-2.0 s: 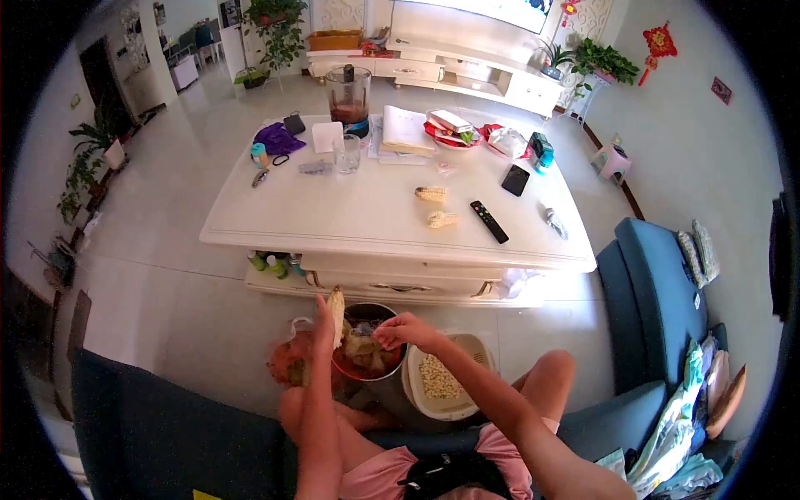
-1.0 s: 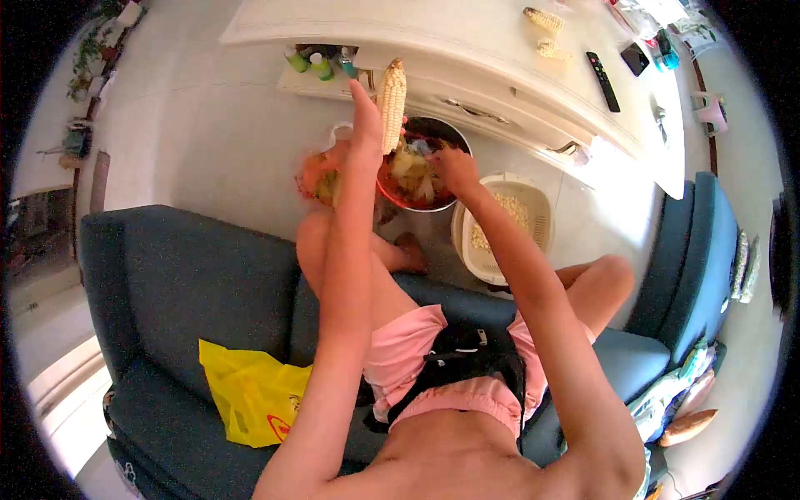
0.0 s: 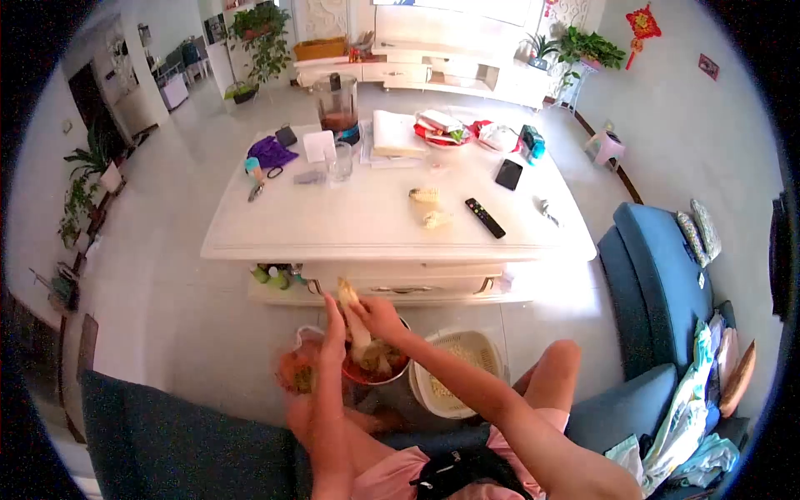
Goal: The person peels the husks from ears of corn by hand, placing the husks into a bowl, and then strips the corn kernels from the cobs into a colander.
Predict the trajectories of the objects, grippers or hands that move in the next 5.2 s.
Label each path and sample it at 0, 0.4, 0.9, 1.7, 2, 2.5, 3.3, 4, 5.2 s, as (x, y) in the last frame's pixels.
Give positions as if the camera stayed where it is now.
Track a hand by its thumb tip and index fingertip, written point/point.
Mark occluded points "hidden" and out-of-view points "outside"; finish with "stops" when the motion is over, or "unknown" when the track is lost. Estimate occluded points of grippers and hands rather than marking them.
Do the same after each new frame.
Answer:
pale yellow corn cob: (354, 315) (355, 319) (358, 322) (353, 325) (349, 324) (338, 318) (335, 320) (342, 325) (344, 327)
left hand: (325, 293)/(335, 300) (327, 293)/(344, 300) (337, 297)/(345, 311) (340, 296)/(338, 309) (335, 297)/(333, 307) (321, 294)/(328, 300) (318, 293)/(321, 300) (328, 291)/(346, 309) (326, 293)/(351, 315)
right hand: (350, 304)/(354, 302) (354, 302)/(362, 306) (353, 314)/(359, 312) (357, 314)/(358, 320) (371, 300)/(366, 305) (372, 340)/(372, 342) (377, 340)/(378, 337) (384, 335)/(391, 336) (363, 321)/(362, 328)

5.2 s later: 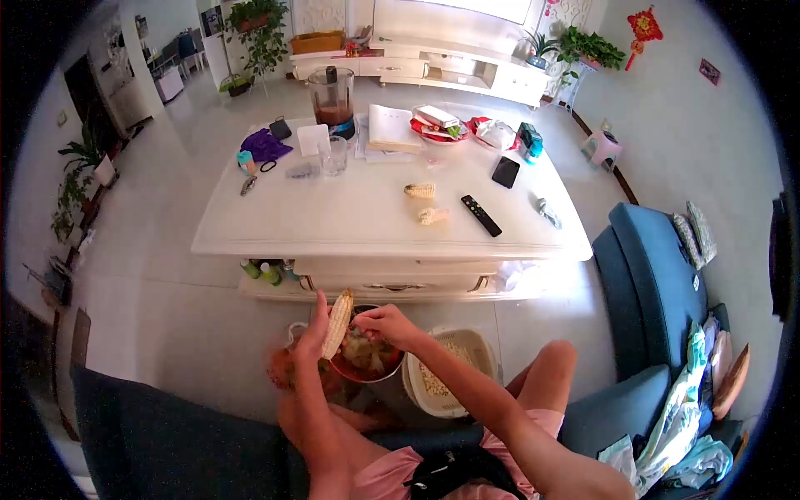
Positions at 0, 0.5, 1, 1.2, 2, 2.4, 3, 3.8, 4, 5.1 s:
pale yellow corn cob: (338, 325) (334, 320) (335, 319) (336, 319) (332, 307) (330, 306) (322, 317) (331, 322) (334, 323) (438, 356)
left hand: (319, 291)/(344, 313) (316, 289)/(340, 310) (317, 290)/(340, 307) (317, 290)/(340, 306) (303, 282)/(339, 289) (302, 281)/(337, 289) (307, 283)/(329, 303) (319, 287)/(341, 317) (322, 290)/(341, 323) (434, 371)/(432, 345)
right hand: (357, 320)/(355, 326) (365, 335)/(366, 335) (369, 345)/(374, 341) (361, 341)/(366, 339) (365, 332)/(355, 343) (370, 332)/(364, 339) (384, 311)/(377, 314) (363, 339)/(373, 333) (361, 325)/(370, 323) (443, 367)/(440, 333)

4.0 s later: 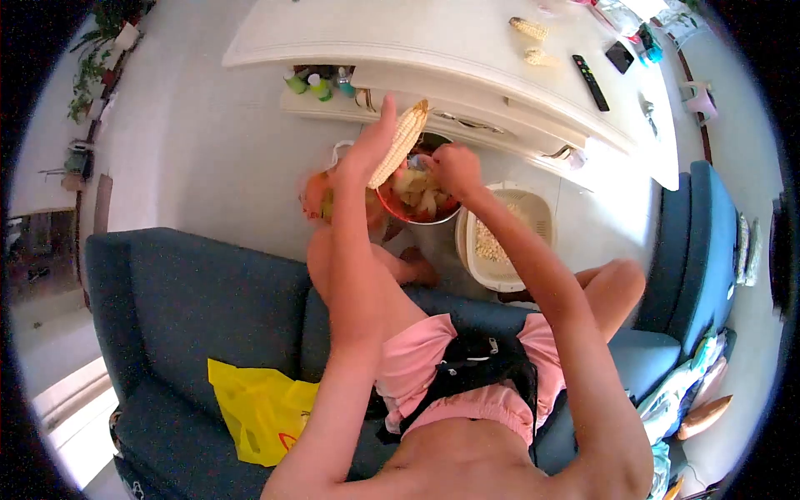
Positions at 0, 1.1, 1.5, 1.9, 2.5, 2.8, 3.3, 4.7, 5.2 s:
pale yellow corn cob: (399, 144) (510, 218) (532, 222) (527, 223) (535, 226) (534, 226) (535, 188) (538, 198) (526, 186)
tapered corn cob half: hidden hidden hidden hidden hidden hidden (554, 209) (549, 64) (560, 80)
left hand: (392, 99)/(408, 145) (502, 235)/(506, 202) (521, 236)/(522, 213) (513, 228)/(514, 211) (530, 231)/(528, 223) (528, 228)/(528, 219) (548, 206)/(539, 196) (543, 181)/(543, 190) (540, 206)/(525, 190)
right hand: (426, 155)/(436, 156) (512, 232)/(521, 191) (533, 236)/(542, 218) (532, 238)/(537, 220) (537, 233)/(538, 221) (539, 235)/(540, 224) (547, 219)/(549, 202) (562, 87)/(555, 62) (586, 91)/(586, 73)

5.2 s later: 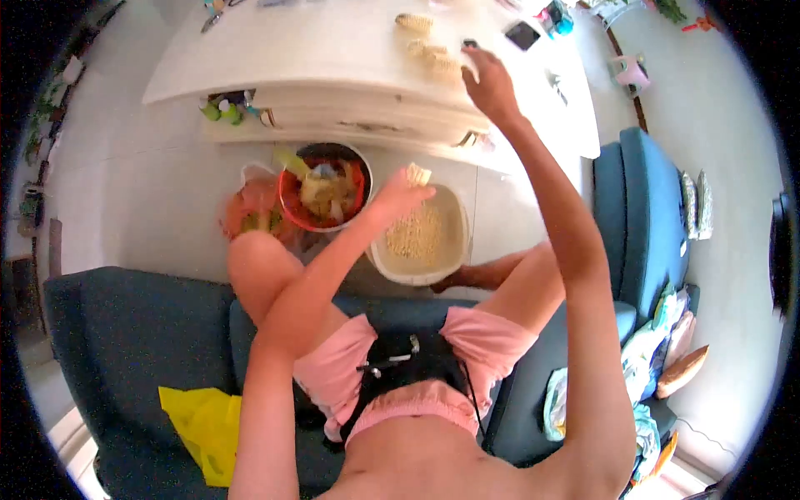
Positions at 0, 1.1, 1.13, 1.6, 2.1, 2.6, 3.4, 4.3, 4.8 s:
pale yellow corn cob: (418, 176) (431, 220) (430, 221) (430, 221) (425, 218) (431, 217) (430, 211) stops
left hand: (433, 192)/(419, 180) (436, 238)/(442, 215) (435, 239)/(442, 216) (432, 238)/(433, 214) (429, 233)/(425, 212) (435, 233)/(435, 205) (425, 227)/(428, 204) (441, 224)/(431, 200) (444, 223)/(433, 198)
right hand: (467, 71)/(466, 52) (447, 209)/(432, 217) (447, 210)/(432, 220) (444, 208)/(431, 218) (437, 208)/(428, 218) (441, 206)/(430, 210) (441, 201)/(440, 208) (448, 202)/(441, 201) (447, 203)/(434, 199)

